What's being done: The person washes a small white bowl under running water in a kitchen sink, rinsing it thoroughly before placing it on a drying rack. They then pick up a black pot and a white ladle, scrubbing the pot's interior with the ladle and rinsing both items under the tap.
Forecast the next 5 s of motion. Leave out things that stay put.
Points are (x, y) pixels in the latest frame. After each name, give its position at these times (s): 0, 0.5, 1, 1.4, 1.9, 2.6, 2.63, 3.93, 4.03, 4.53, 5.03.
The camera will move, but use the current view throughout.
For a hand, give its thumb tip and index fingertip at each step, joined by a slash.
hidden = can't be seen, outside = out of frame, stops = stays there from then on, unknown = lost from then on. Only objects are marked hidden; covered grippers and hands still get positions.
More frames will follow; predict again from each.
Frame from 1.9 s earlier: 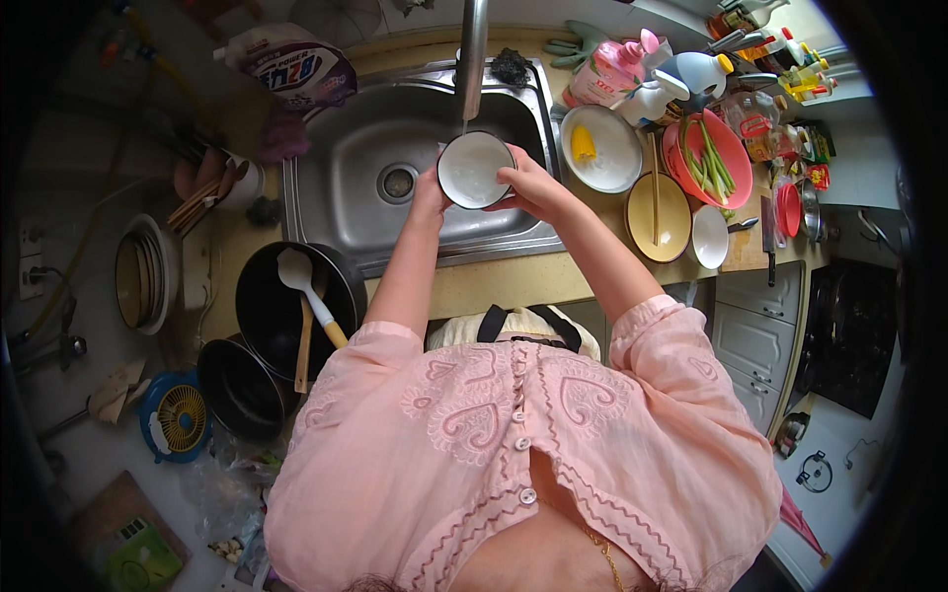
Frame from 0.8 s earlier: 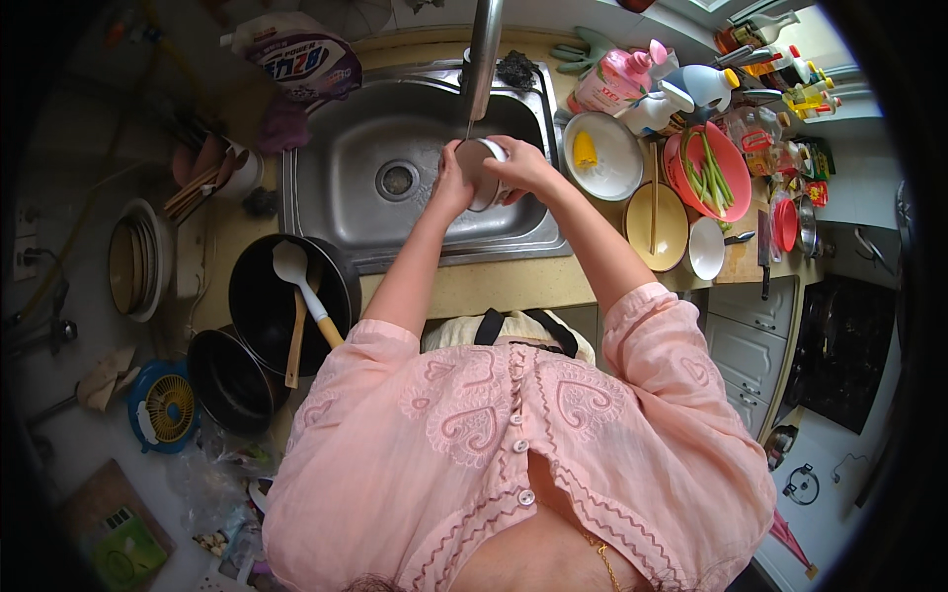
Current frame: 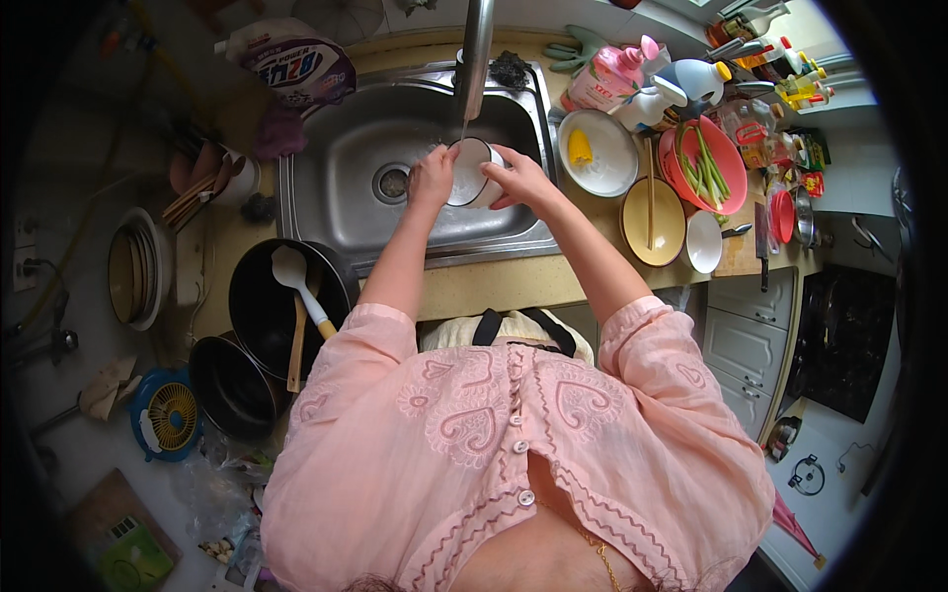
small white bowl with dark rim: (476, 173) (477, 173) (480, 163) (474, 162) (484, 170) (453, 167) (455, 168) (453, 178) stops
left hand: (449, 156)/(447, 158) (453, 167)/(452, 177) (458, 152)/(454, 149) (466, 171)/(458, 158) (468, 173)/(470, 164) (432, 162)/(434, 157) (430, 162)/(434, 158) (428, 169)/(425, 162) (426, 168)/(422, 161) (438, 179)/(437, 171) (431, 176)/(429, 167)
right hand: (482, 168)/(488, 152) (480, 153)/(487, 148) (489, 163)/(493, 134) (475, 149)/(506, 122) (493, 146)/(490, 137) (453, 221)/(439, 180) (456, 222)/(443, 180) (476, 224)/(455, 203) (458, 232)/(441, 207) (490, 205)/(472, 199) (488, 214)/(473, 200)

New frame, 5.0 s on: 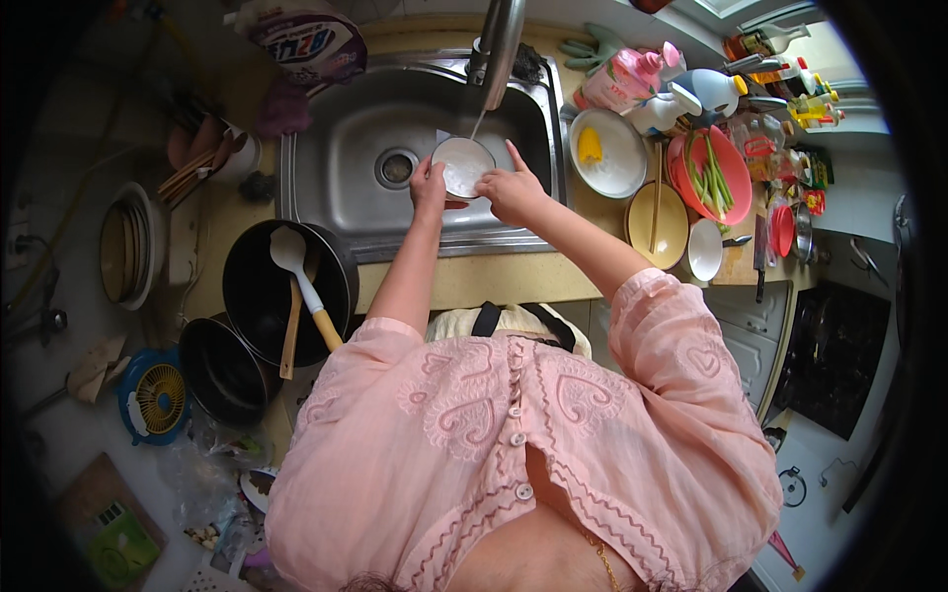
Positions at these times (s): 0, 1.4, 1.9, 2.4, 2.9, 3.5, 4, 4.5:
small white bowl with dark rim: (464, 169) (455, 176) (475, 155) (478, 149) (493, 155) (493, 150) (495, 165) (495, 152)
left hand: (438, 163)/(436, 154) (428, 165)/(434, 164) (463, 158)/(469, 153) (463, 152)/(474, 155) (483, 172)/(466, 142) (485, 170)/(474, 156) (475, 154)/(469, 138) (466, 159)/(475, 158)
right hand: (493, 205)/(479, 191) (491, 211)/(464, 206) (480, 171)/(497, 125) (482, 164)/(497, 125) (501, 147)/(504, 126) (507, 159)/(510, 124) (505, 156)/(499, 139) (515, 144)/(508, 143)

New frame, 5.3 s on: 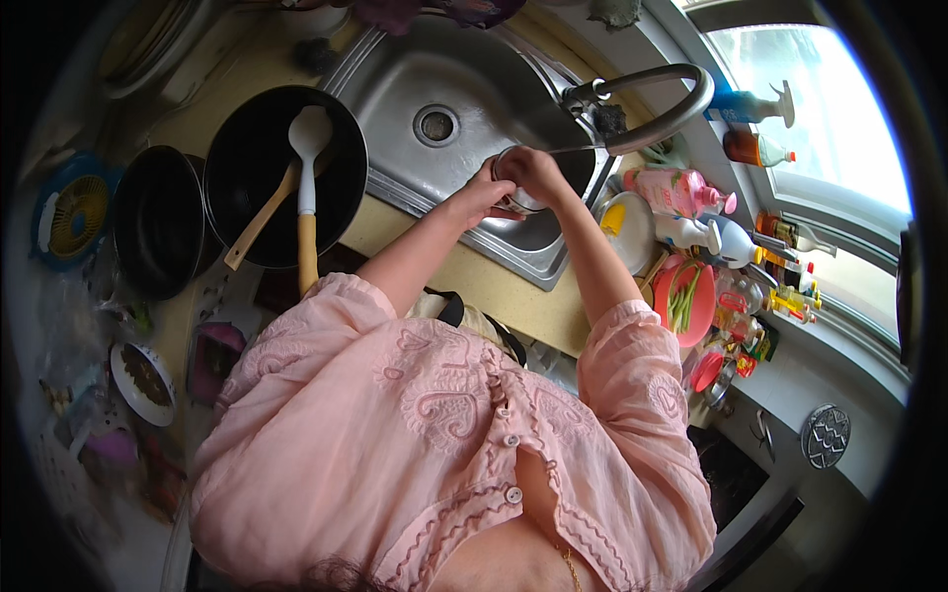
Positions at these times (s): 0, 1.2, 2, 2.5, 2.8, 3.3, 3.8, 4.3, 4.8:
small white bowl with dark rim: (518, 181) (514, 167) (505, 170) (499, 170) (519, 170) (530, 163) (543, 152) (559, 144) (546, 152)
left hand: (514, 191)/(515, 163) (499, 182)/(493, 146) (490, 181)/(484, 144) (483, 181)/(480, 144) (498, 176)/(511, 151) (504, 158)/(503, 152) (523, 140)/(516, 145) (548, 158)/(546, 150) (523, 140)/(522, 135)
right hand: (508, 172)/(505, 171) (523, 200)/(500, 185) (513, 221)/(498, 194) (520, 209)/(505, 196) (538, 179)/(543, 162) (528, 188)/(555, 169) (541, 176)/(581, 150) (548, 165)/(596, 149) (552, 168)/(578, 146)

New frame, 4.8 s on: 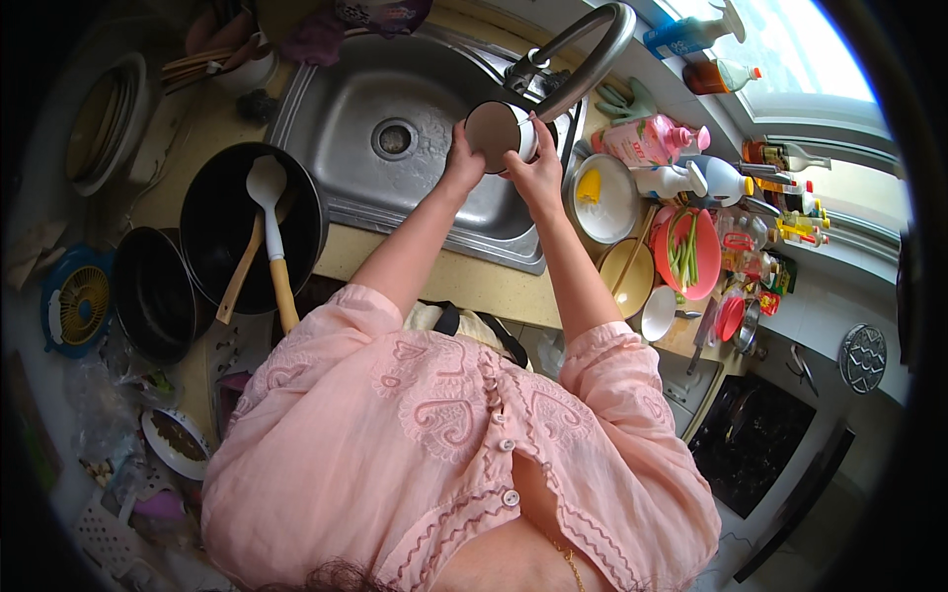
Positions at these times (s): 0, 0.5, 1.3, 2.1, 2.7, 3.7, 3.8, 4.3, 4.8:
small white bowl with dark rim: (501, 138) (497, 141) (500, 161) (498, 135) (495, 153) (499, 141) (500, 139) (496, 144) (504, 166)
left hand: (477, 131)/(475, 126) (475, 127)/(467, 124) (478, 156)/(475, 149) (474, 126)/(472, 128) (478, 130)/(471, 133) (478, 140)/(477, 138) (471, 132)/(472, 138) (470, 127)/(461, 132) (486, 149)/(484, 141)
right hand: (508, 152)/(531, 123) (510, 156)/(533, 120) (516, 158)/(522, 139) (504, 157)/(531, 127) (505, 168)/(523, 141) (508, 163)/(533, 130) (508, 162)/(534, 130) (504, 163)/(523, 131) (524, 151)/(528, 146)

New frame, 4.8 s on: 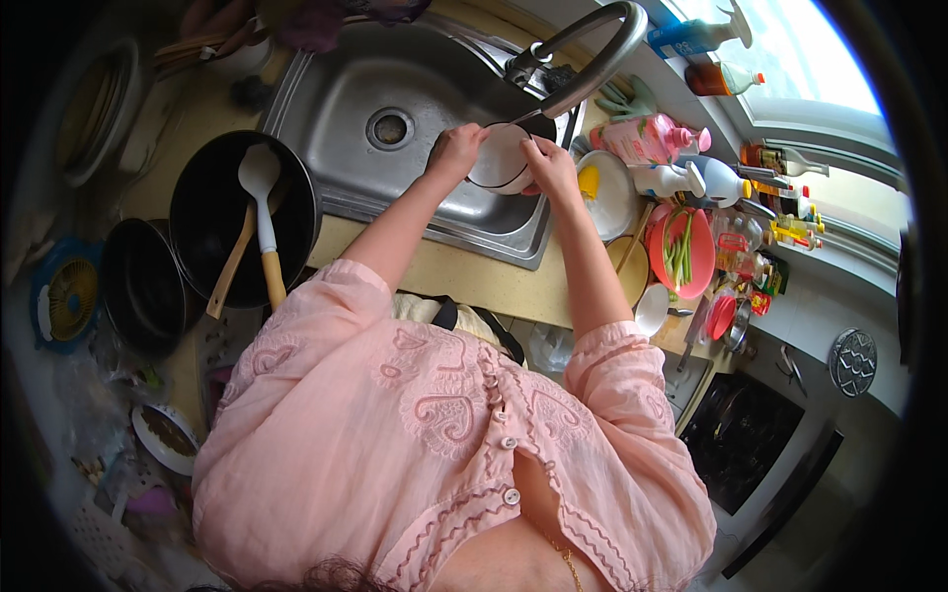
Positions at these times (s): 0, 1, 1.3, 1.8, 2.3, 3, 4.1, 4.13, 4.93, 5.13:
small white bowl with dark rim: (501, 158) (476, 148) (468, 148) (470, 142) (488, 136) (482, 140) (499, 158) (499, 158) (503, 142) (499, 148)
left hand: (483, 141)/(481, 132) (472, 164)/(464, 135) (457, 165)/(444, 136) (462, 158)/(440, 118) (511, 140)/(512, 112) (466, 152)/(481, 127) (485, 139)/(480, 128) (482, 139)/(480, 128) (484, 139)/(478, 120) (481, 126)/(474, 124)
right hand: (522, 144)/(526, 139) (473, 141)/(467, 138) (467, 166)/(453, 163) (467, 157)/(457, 152) (490, 144)/(484, 135) (504, 174)/(503, 157) (516, 150)/(519, 133) (517, 149)/(520, 133) (511, 151)/(530, 122) (513, 153)/(525, 128)

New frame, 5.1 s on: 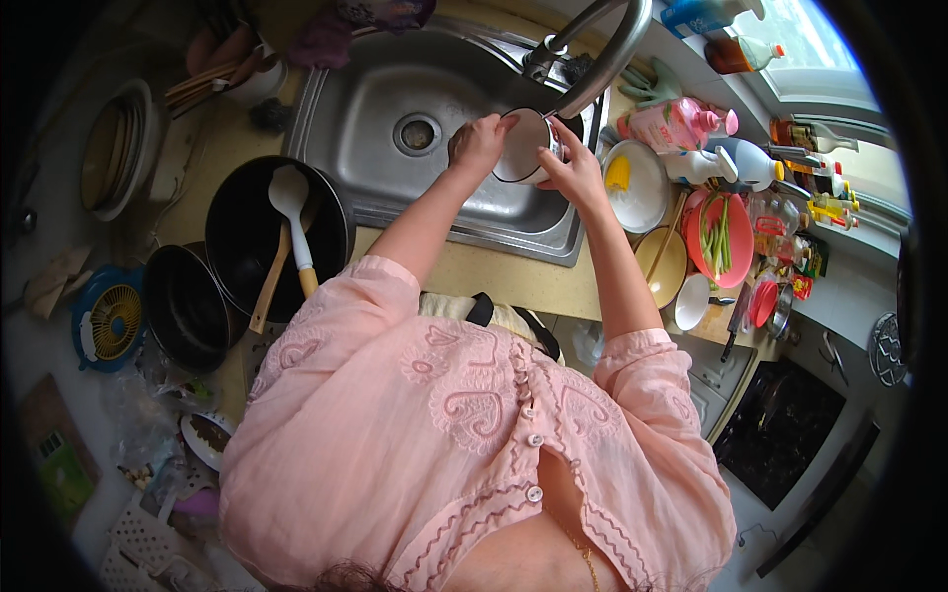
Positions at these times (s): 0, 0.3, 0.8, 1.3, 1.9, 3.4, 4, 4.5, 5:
small white bowl with dark rim: (526, 147) (520, 160) (529, 146) (496, 170) (483, 148) (501, 134) (515, 122) (504, 138) (507, 155)
left hand: (506, 125)/(499, 124) (515, 136)/(514, 122) (512, 138)/(508, 129) (498, 175)/(494, 140) (479, 158)/(477, 126) (500, 82)/(501, 101) (483, 107)/(507, 116) (497, 128)/(487, 128) (486, 127)/(496, 138)
right hand: (539, 152)/(550, 124) (532, 151)/(538, 130) (551, 151)/(550, 134) (488, 151)/(482, 147) (488, 142)/(483, 137) (523, 143)/(512, 141) (544, 127)/(529, 120) (486, 159)/(478, 152) (489, 144)/(483, 137)

